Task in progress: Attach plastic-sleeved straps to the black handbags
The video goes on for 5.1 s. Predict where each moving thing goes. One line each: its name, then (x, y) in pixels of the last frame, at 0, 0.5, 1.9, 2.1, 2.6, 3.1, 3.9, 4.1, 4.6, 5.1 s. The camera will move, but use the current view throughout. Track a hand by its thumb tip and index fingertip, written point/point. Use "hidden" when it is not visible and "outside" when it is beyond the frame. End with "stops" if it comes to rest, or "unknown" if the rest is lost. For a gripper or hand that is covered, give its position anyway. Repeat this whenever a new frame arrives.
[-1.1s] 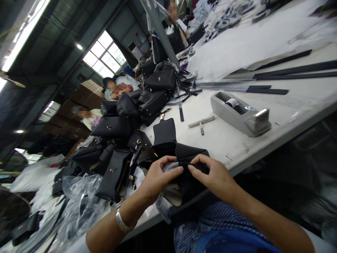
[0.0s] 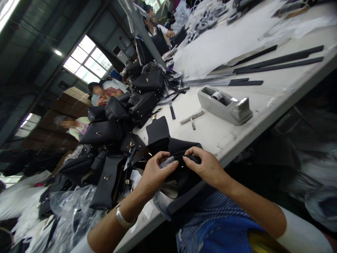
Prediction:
black handbag with gold clasp: (174, 156) (173, 156) (176, 156) (175, 156) (169, 157) (164, 159) (158, 161) stops
long black strap: (181, 160) (179, 159) (177, 168) (173, 170) (177, 165) (186, 175) (187, 169) (194, 183) (191, 194) (158, 168)
long clear plastic sleeve: (160, 202) (160, 201) (164, 205) (164, 208) (161, 213) (158, 221) (158, 227) (153, 233) (161, 230) (168, 227)
left hand: (178, 162)/(174, 157) (178, 163)/(174, 158) (178, 168)/(175, 158) (176, 166)/(174, 158) (175, 168)/(174, 159) (170, 169)/(168, 153) (170, 173)/(172, 167) (171, 175)/(175, 162) (181, 180)/(178, 167) (163, 166)/(174, 163)
right hand: (185, 158)/(185, 158) (182, 158)/(184, 159) (183, 179)/(181, 180) (177, 184)/(174, 179) (187, 163)/(180, 162) (183, 183)/(174, 171) (181, 167)/(178, 165) (184, 169)/(179, 169) (190, 185)/(172, 180) (179, 167)/(180, 163)

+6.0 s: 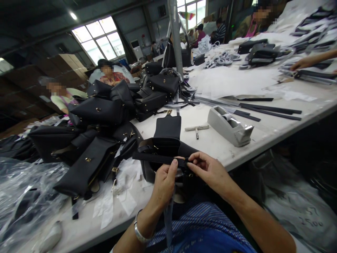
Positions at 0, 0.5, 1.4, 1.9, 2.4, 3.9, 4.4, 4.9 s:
black handbag with gold clasp: (170, 153) (168, 159) (170, 170) (174, 167) (175, 166) (167, 162) (167, 156) (156, 159)
long black strap: (167, 160) (194, 160) (165, 166) (148, 180) (177, 161) hidden outside hidden
long clear plastic sleeve: (168, 219) (173, 171) hidden hidden (109, 230) hidden outside hidden
left hand: (177, 160)/(184, 160) (179, 171)/(181, 164) unknown
right hand: (189, 164)/(189, 161) (185, 172)/(183, 159) (196, 156)/(191, 149) (199, 149)/(190, 149) (201, 148)/(192, 150) (177, 173)/(174, 163) (164, 133)/(171, 136) (157, 126)/(165, 126)

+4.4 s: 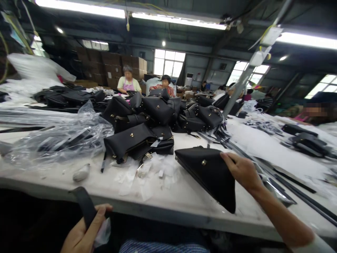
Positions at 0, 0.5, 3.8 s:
black handbag with gold clasp: (210, 173) (208, 169) outside
long black strap: (86, 204) hidden outside
long clear plastic sleeve: (103, 233) hidden outside
right hand: (220, 154)/(221, 160) (225, 147)/(230, 151) (37, 243)/(32, 231)

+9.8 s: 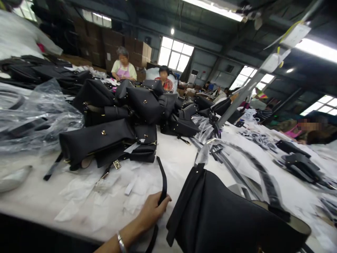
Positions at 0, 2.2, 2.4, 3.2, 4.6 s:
black handbag with plastic-wrapped handle: (232, 214) (197, 194) (186, 199) (188, 211) (178, 203)
left hand: (170, 196)/(170, 203) (187, 181)/(182, 165) (187, 226)/(188, 203) (188, 221)/(194, 213) (144, 171)/(145, 170)
right hand: (275, 224)/(272, 202) (198, 237)/(201, 225) (183, 236)/(186, 218) outside outside

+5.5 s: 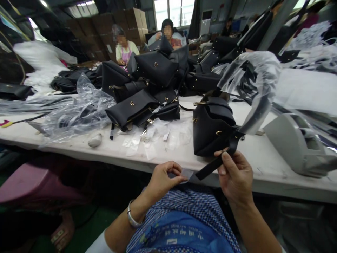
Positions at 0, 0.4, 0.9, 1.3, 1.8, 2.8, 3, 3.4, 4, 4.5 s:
black handbag with plastic-wrapped handle: (214, 129) (212, 129) (211, 128) (214, 125) (211, 120) (214, 128) (214, 126) (216, 128) (215, 130) (214, 130)
short clear plastic sleeve: (184, 177) (184, 192) (191, 185) (213, 160) (214, 163) (221, 158) (212, 167) (221, 154) (218, 150) (217, 150)
left hand: (187, 179)/(182, 174) (192, 185)/(187, 175) (199, 169)/(197, 162) (220, 150)/(215, 148) (214, 147)/(211, 142) (219, 168)/(228, 162) (205, 152)/(209, 153) (219, 160)/(219, 161) (217, 164)/(214, 158) (219, 163)/(215, 161)
right hand: (223, 154)/(224, 152) (217, 154)/(217, 151) (215, 154)/(216, 151) (234, 152)/(223, 147) (218, 146)/(217, 149) (226, 149)/(223, 153) (226, 147)/(222, 150) (234, 148)/(227, 151) outside/(331, 147) outside/(334, 176)

